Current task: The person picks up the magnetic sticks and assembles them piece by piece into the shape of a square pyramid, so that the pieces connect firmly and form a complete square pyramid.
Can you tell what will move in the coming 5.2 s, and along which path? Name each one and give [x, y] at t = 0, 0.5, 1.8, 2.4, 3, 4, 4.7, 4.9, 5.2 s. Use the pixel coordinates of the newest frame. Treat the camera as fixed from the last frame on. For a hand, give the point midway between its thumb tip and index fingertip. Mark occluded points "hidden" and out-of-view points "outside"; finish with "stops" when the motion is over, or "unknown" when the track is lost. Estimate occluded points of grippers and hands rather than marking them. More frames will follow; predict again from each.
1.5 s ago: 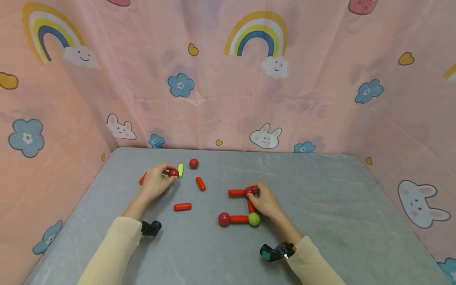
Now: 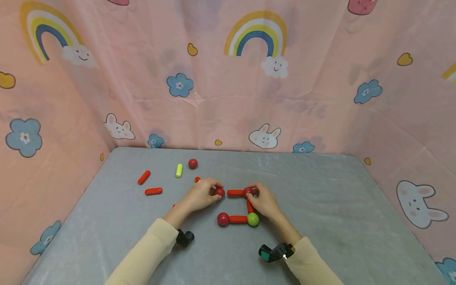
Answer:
red magnetic stick: [181, 207] [181, 207] [181, 207] [183, 207] [184, 206] [212, 202] [218, 204] stops
left hand: [229, 191] [231, 192] [203, 196] [195, 207] [196, 207] [221, 202] [226, 200] stops

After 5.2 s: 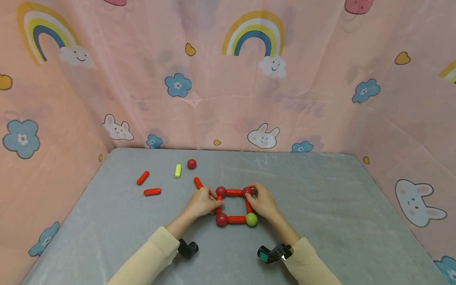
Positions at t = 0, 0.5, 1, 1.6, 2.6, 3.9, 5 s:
red magnetic stick: [198, 183] [198, 183] [198, 183] [198, 183] [199, 184] [201, 186] [213, 197]
left hand: [227, 200] [228, 200] [227, 200] [217, 184] [211, 184] [211, 187] [223, 199]

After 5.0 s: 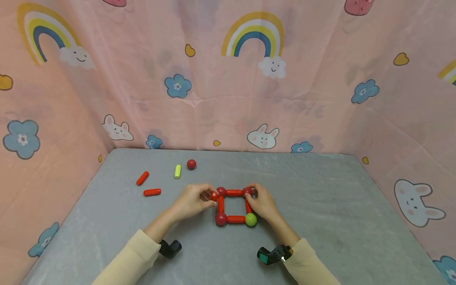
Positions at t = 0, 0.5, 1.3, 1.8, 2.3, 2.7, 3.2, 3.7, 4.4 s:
red magnetic ball: [221, 192] [221, 192] [221, 192] [221, 192] [221, 191] [219, 192] [215, 198] [214, 204] [214, 205]
red magnetic stick: [212, 197] [221, 209] [222, 211] [222, 211] [222, 211] [227, 212] [235, 213] [240, 212] [240, 212]
left hand: [223, 199] [231, 210] [227, 213] [224, 191] [230, 188] [229, 190] [223, 196] [222, 201] [211, 192]
right hand: [253, 190] [253, 190] [255, 190] [255, 202] [255, 212] [258, 207] [258, 199] [257, 195] [257, 195]

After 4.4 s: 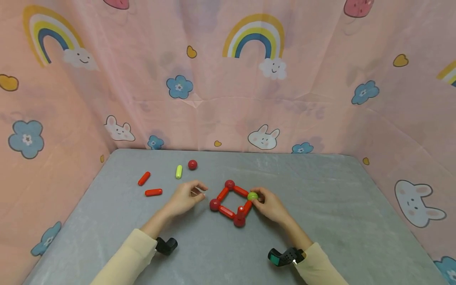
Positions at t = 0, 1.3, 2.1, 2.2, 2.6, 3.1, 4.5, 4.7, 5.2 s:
red magnetic stick: [153, 192] [153, 192] [154, 192] [155, 191] [164, 189] [182, 187] [215, 196] stops
left hand: [213, 192] [166, 186] [167, 191] [167, 190] [177, 188] [194, 188] [225, 195] [225, 196] [224, 202]

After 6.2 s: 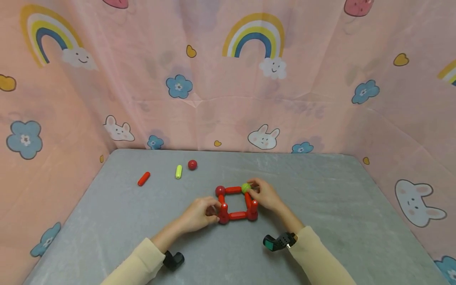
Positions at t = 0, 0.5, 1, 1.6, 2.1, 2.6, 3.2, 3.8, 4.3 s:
red magnetic ball: [224, 219] [223, 219] [223, 219] [224, 219] [234, 221] [242, 220] stops
red magnetic stick: [238, 215] [238, 216] [238, 216] [239, 215] [245, 210] [249, 204] stops
red magnetic stick: [254, 207] [255, 206] [254, 206] [255, 205] [256, 194] [255, 188] stops
red magnetic stick: [224, 209] [224, 209] [224, 209] [225, 210] [235, 212] [243, 210] stops
left hand: [227, 213] [222, 194] [226, 186] [228, 189] [224, 195] [224, 202] [221, 199] [201, 175] [190, 167]
right hand: [254, 187] [261, 200] [258, 208] [257, 210] [260, 199] [260, 193] stops

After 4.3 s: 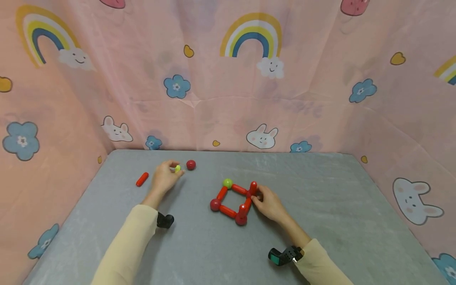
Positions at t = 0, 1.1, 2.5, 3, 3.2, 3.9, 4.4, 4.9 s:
red magnetic ball: [241, 220] [241, 220] [241, 220] [241, 220] [241, 220] [241, 220] [245, 218] [254, 214]
red magnetic stick: [242, 211] [242, 211] [242, 211] [242, 211] [242, 211] [242, 211] [247, 208] [255, 205]
lime green magnetic stick: [177, 169] [179, 171] [204, 180] [211, 187] [214, 192] [216, 196] [217, 199] [226, 208]
left hand: [189, 167] [186, 170] [212, 180] [220, 189] [223, 193] [224, 197] [225, 204] [230, 213]
right hand: [259, 193] [258, 193] [259, 194] [259, 193] [259, 194] [259, 194] [256, 188] [253, 184]

